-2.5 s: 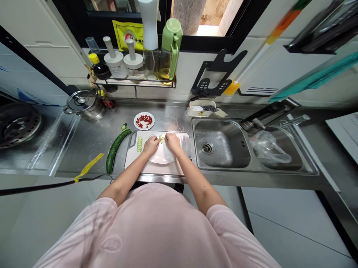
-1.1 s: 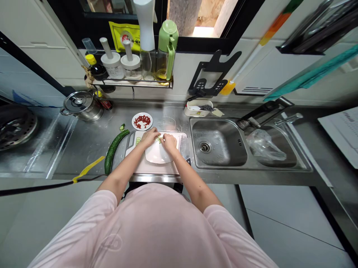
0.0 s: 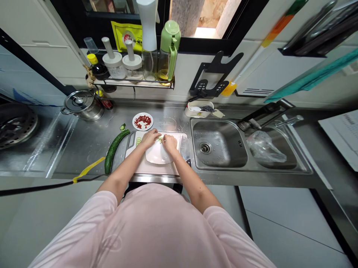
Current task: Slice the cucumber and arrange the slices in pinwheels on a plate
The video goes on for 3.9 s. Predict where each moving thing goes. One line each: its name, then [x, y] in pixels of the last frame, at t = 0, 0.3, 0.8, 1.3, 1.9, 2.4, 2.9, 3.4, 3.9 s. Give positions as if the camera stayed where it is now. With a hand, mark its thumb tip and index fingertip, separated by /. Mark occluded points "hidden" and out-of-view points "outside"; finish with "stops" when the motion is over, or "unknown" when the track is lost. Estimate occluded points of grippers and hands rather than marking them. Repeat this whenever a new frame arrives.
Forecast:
left hand: [158, 138]/[162, 136] [158, 137]/[162, 136] [158, 137]/[162, 135] [151, 141]/[153, 138] [144, 154]/[145, 151] [135, 155]/[134, 151] [137, 151]/[134, 150] stops
right hand: [163, 139]/[164, 139] [163, 139]/[165, 140] [163, 139]/[164, 139] [166, 139]/[166, 140] [167, 150]/[165, 150] [169, 156]/[168, 156] [172, 158]/[171, 158] stops

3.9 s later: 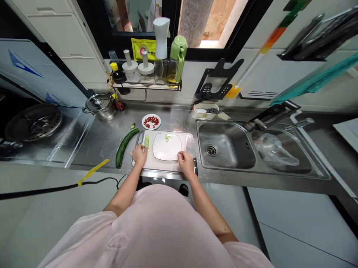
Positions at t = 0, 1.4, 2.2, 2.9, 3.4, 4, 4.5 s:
thin cucumber slice: [146, 147] [163, 143] [168, 139] [170, 140] [173, 141] [174, 146] [175, 144]
left hand: [146, 148]/[144, 148] [163, 145]/[158, 140] [165, 138]/[169, 146] [171, 143]/[168, 141] [175, 143]/[172, 140] stops
right hand: [179, 155]/[178, 155] [166, 142]/[164, 140] [172, 142]/[170, 141] [174, 145]/[173, 146] [177, 144]/[177, 146] stops

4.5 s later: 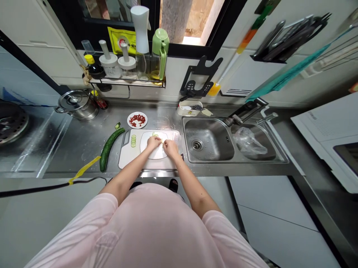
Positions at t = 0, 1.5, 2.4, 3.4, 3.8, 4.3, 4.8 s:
left hand: [162, 143]/[161, 141] [161, 142]/[161, 140] [162, 142]/[163, 140] [162, 142]/[162, 140] [162, 143]/[162, 140] [162, 148]/[162, 145] [138, 149]/[137, 146]
right hand: [165, 144]/[164, 145] [164, 147]/[164, 145] [164, 146]/[164, 146] [165, 146]/[165, 144] [165, 146]/[165, 144] [166, 147]/[166, 146] [170, 149]/[168, 147]

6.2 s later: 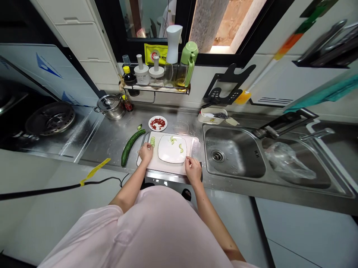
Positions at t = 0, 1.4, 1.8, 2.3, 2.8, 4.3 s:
thin cucumber slice: [152, 145] [173, 142] [174, 143] [173, 143] [173, 141] [175, 144]
left hand: [152, 147]/[151, 146] [168, 140]/[166, 140] [167, 138]/[175, 150] [172, 145]/[171, 144] [173, 147]/[171, 141] [175, 147]/[173, 140]
right hand: [187, 160]/[185, 158] [177, 140]/[176, 142] [178, 142]/[176, 144] [177, 145]/[176, 148] [176, 147]/[175, 149] [177, 147]/[178, 149]

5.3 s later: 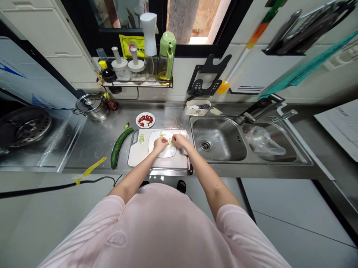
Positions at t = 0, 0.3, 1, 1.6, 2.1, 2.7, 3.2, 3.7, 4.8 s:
left hand: [168, 143]/[167, 142] [167, 143]/[168, 142] [168, 143]/[170, 142] [169, 145]/[171, 144] [169, 145]/[171, 145] [168, 145]/[171, 144] [169, 145]/[171, 145] [170, 144]/[170, 145] [158, 145]/[161, 143]
right hand: [173, 141]/[173, 142] [173, 141]/[173, 141] [173, 140]/[173, 139] [175, 140]/[175, 139] [175, 141]/[175, 140] [176, 141]/[176, 140] [176, 142]/[175, 141] [176, 141]/[175, 141] [183, 146]/[180, 144]

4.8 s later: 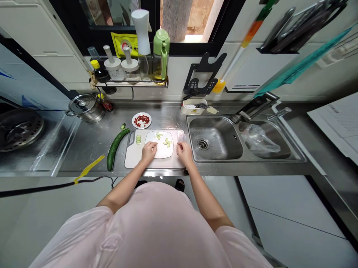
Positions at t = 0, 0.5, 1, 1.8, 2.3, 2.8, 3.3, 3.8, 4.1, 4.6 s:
thin cucumber slice: [138, 142] [138, 142] [137, 142] [149, 141] [152, 143] [156, 146] [157, 148] [155, 149] [156, 148] [158, 146]
left hand: [155, 146]/[158, 144] [137, 146]/[137, 144] [139, 144]/[136, 143] [148, 141]/[147, 138] [153, 145]/[151, 141] [155, 144]/[158, 150] [156, 149]/[157, 149] [156, 151]/[155, 147] stops
right hand: [179, 147]/[177, 145] [177, 150]/[174, 149] [179, 152]/[176, 151] [162, 143]/[161, 140] [155, 144]/[154, 145] [160, 145]/[158, 147] [159, 150]/[157, 152] [158, 151]/[157, 152] stops

